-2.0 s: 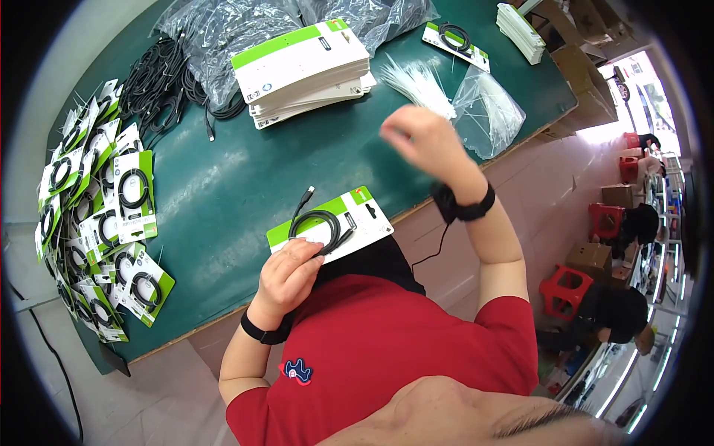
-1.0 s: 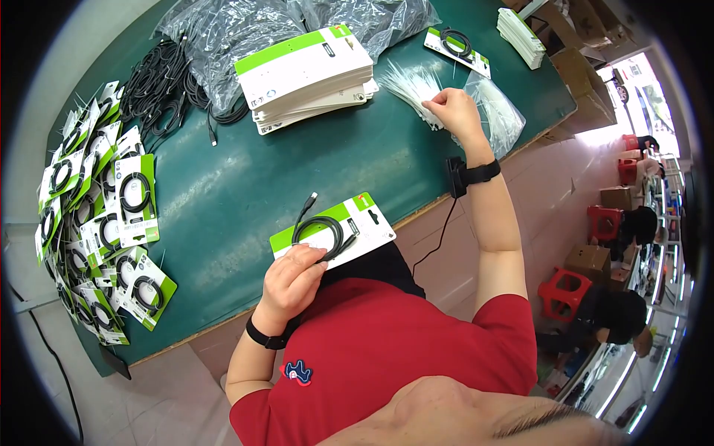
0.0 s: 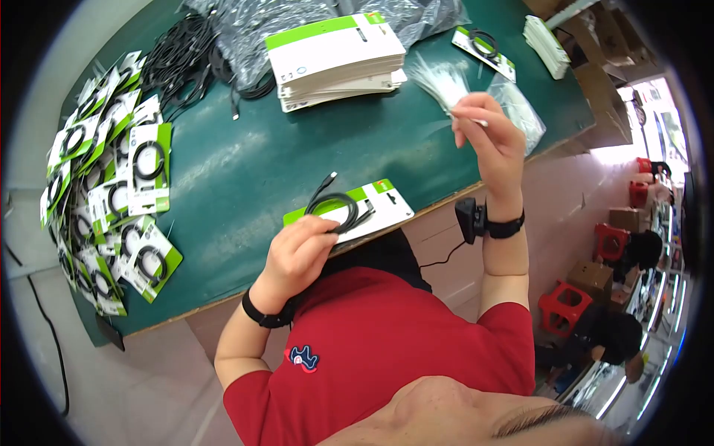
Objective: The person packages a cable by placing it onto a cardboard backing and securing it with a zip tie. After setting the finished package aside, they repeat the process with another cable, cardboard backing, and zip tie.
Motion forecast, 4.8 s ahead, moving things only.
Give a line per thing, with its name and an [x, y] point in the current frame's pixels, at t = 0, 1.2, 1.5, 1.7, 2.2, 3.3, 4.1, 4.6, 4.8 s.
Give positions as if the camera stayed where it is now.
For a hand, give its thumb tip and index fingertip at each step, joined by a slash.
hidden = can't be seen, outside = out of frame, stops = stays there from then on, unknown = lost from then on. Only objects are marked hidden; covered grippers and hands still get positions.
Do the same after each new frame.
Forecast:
green and white cardboard backing: [349, 214] [344, 246] [343, 245] [342, 244] [341, 258] [350, 274] [349, 274] [353, 282] [356, 279]
coiled black USB cable: [332, 213] hidden hidden hidden hidden hidden hidden [337, 272] [343, 268]
white zip tie: [469, 118] [340, 207] [341, 207] [341, 205] hidden hidden hidden [352, 235] [351, 247]
left hand: [329, 239]/[331, 236] [329, 234]/[320, 229] [328, 234]/[319, 230] [327, 234]/[318, 228] [328, 238]/[321, 233] [343, 263]/[332, 256] [342, 261]/[331, 257] [335, 301]/[333, 302] [340, 300]/[339, 299]
right hand: [457, 125]/[448, 109] [346, 210]/[340, 189] [348, 197]/[350, 182] [348, 198]/[350, 188] [339, 238]/[336, 232] [360, 256]/[352, 253] [363, 259]/[351, 258] [381, 266]/[371, 258] [361, 267]/[353, 265]

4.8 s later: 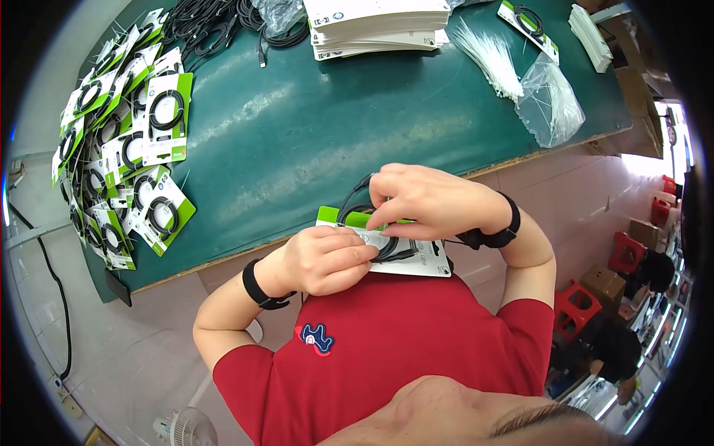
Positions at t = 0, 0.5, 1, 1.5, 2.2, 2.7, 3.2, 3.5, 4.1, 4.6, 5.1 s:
green and white cardboard backing: [382, 243] [385, 241] [387, 236] [392, 234] [388, 234] [388, 231] [389, 231] [388, 231] [385, 231] [388, 196] [385, 164]
coiled black USB cable: [368, 229] [374, 235] [369, 218] [371, 213] [369, 212] [370, 212] [371, 212] [371, 210] [371, 206] [375, 180] [358, 156]
white zip tie: [381, 206] [376, 238] [391, 213] [390, 229] [383, 232] [384, 229] [384, 230] [384, 233] [381, 236] [385, 192] [370, 187]
left hand: [361, 265]/[360, 263] [359, 255]/[359, 256] [359, 247]/[360, 246] [362, 244]/[363, 241] [363, 241]/[363, 240] [362, 239]/[361, 237] [363, 239]/[362, 238] [364, 238]/[362, 237] [366, 234]/[363, 232] [371, 199]/[359, 194] [357, 174]/[346, 171]
right hand: [388, 230]/[380, 226] [383, 236]/[382, 228] [393, 226]/[395, 220] [398, 223]/[396, 217] [400, 231]/[391, 223] [405, 223]/[393, 213] [405, 226]/[395, 217] [404, 231]/[393, 222] [406, 234]/[396, 227] [426, 193]/[416, 181] [389, 217]/[381, 210]

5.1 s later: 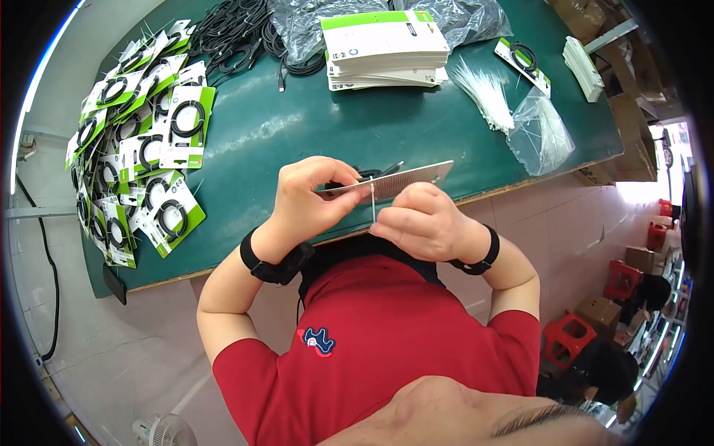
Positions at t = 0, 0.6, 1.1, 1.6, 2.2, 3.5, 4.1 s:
green and white cardboard backing: [386, 183] [383, 181] [386, 182] [391, 207] [370, 211] [369, 206] [368, 212]
coiled black USB cable: [364, 175] [361, 171] [363, 173] [368, 196] [359, 207] [368, 204] [364, 210]
white zip tie: [373, 202] [368, 188] [367, 190] [375, 221] [366, 230] [370, 223] [374, 228]
left hand: [362, 191]/[352, 187] [355, 194]/[348, 191] [353, 199]/[348, 196] [359, 222]/[355, 219] [362, 239]/[367, 232] [348, 199]/[357, 185] [348, 204]/[351, 183]
right hand: [388, 229]/[381, 221] [377, 207]/[365, 203] [375, 213]/[362, 205] [390, 241]/[377, 238] [423, 199]/[421, 189] [378, 198]/[376, 182] [376, 202]/[371, 187]

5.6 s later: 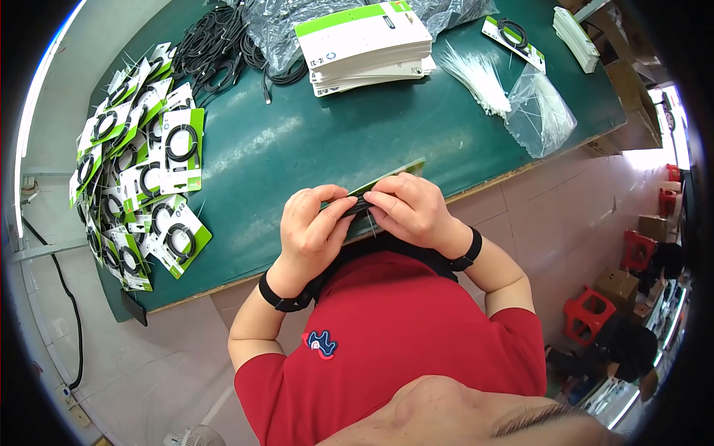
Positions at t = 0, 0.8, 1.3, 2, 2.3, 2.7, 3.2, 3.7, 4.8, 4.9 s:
green and white cardboard backing: [366, 192] [378, 188] [379, 188] [379, 186] [383, 197] [374, 203] [377, 211] [377, 217] stops
coiled black USB cable: [358, 205] [373, 203] [375, 200] [374, 198] [378, 207] [375, 219] [375, 227] hidden hidden hidden
white zip tie: [371, 226] [378, 225] [377, 224] [375, 222] [376, 226] [370, 230] [368, 217] [365, 204] stops
white zip tie: hidden hidden hidden [480, 82] [396, 140] [358, 201] [375, 175] [383, 172] [373, 191] [371, 202]
left hand: [347, 213]/[350, 199] [354, 217]/[354, 203] [354, 215]/[355, 203] [352, 214]/[354, 202] [354, 219]/[359, 208] [357, 230]/[360, 219] [356, 235]/[361, 227] [356, 248]/[362, 240] stops
right hand: [377, 204]/[372, 195] [395, 201]/[395, 188] [485, 102]/[488, 99] [500, 93]/[496, 88] [442, 142]/[434, 131] [373, 205]/[363, 197] [389, 140]/[380, 135] [383, 142]/[379, 144] [368, 166]/[367, 167] [367, 171]/[366, 172]

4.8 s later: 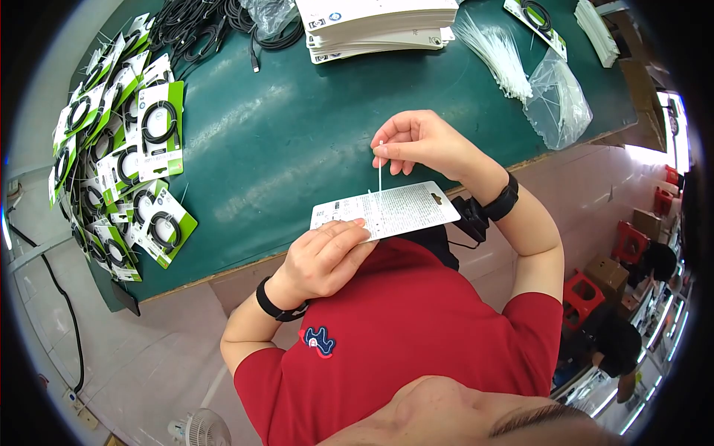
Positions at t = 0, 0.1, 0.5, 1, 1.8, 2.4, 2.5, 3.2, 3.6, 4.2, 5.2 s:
green and white cardboard backing: [384, 213] [384, 213] [388, 212] [393, 198] [379, 184] [375, 209] stops
coiled black USB cable: hidden hidden hidden [386, 217] [366, 201] [373, 211] [373, 210] [370, 211] stops
white zip tie: [369, 194] [370, 194] hidden hidden [380, 235] [392, 227] [392, 227] [392, 225] stops
white zip tie: [380, 178] [379, 192] [385, 248] [387, 232] [389, 199] [366, 184] [365, 184] [363, 187] [365, 181] [359, 185] [358, 183]
left hand: [361, 249]/[366, 241] [361, 248]/[367, 239] [358, 239]/[367, 230] [357, 228]/[367, 219] [356, 201]/[357, 185] [358, 194]/[357, 186] [358, 195]/[357, 185] [355, 194]/[355, 184] [353, 189]/[347, 175] [352, 189]/[339, 177] [353, 190]/[340, 178]
right hand: [376, 150]/[374, 150] [375, 156]/[372, 155] [372, 195]/[365, 195] [395, 239]/[399, 234] [390, 210]/[386, 202] [374, 185]/[376, 177] [374, 185]/[377, 178] [370, 189]/[374, 185] [372, 184]/[375, 180] [369, 188]/[370, 184] [371, 189]/[372, 185]

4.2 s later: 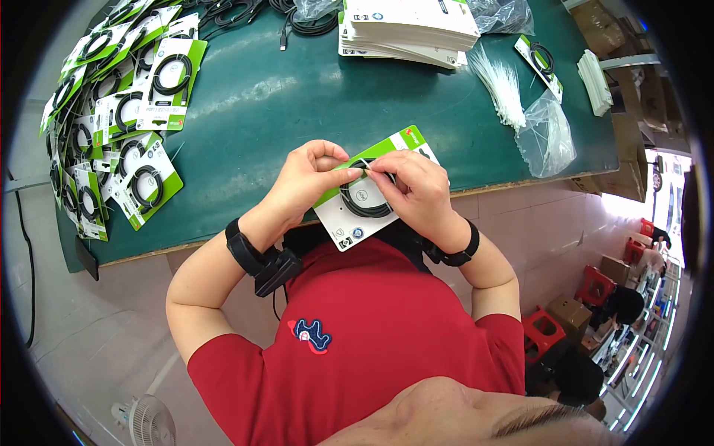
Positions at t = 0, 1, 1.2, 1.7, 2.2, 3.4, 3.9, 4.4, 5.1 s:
green and white cardboard backing: [376, 190] [375, 190] [374, 193] [389, 185] [415, 187] [409, 180] [411, 193] [421, 192] [419, 191]
coiled black USB cable: [370, 190] [370, 190] [368, 193] [372, 195] [393, 196] [388, 191] [389, 203] [397, 207] [396, 207]
white zip tie: [388, 207] [390, 208] [388, 210] [391, 218] [410, 222] [406, 217] [407, 230] stops
white zip tie: [366, 167] [364, 166] [363, 170] [356, 167] [372, 164] [367, 161] [368, 178] [375, 186] [369, 191]
left hand: [356, 172]/[345, 159] [357, 173]/[346, 161] [357, 176]/[345, 163] [350, 182]/[338, 165] [366, 177]/[355, 159] [358, 177]/[356, 157] [363, 190]/[364, 158] [371, 197]/[378, 163] [365, 202]/[375, 166]
right hand: [374, 173]/[377, 167] [375, 174]/[378, 169] [374, 180]/[376, 175] [464, 133]/[456, 127] [403, 189]/[397, 157] [388, 192]/[384, 162] [407, 185]/[405, 171] [424, 181]/[412, 163] [448, 170]/[414, 147]

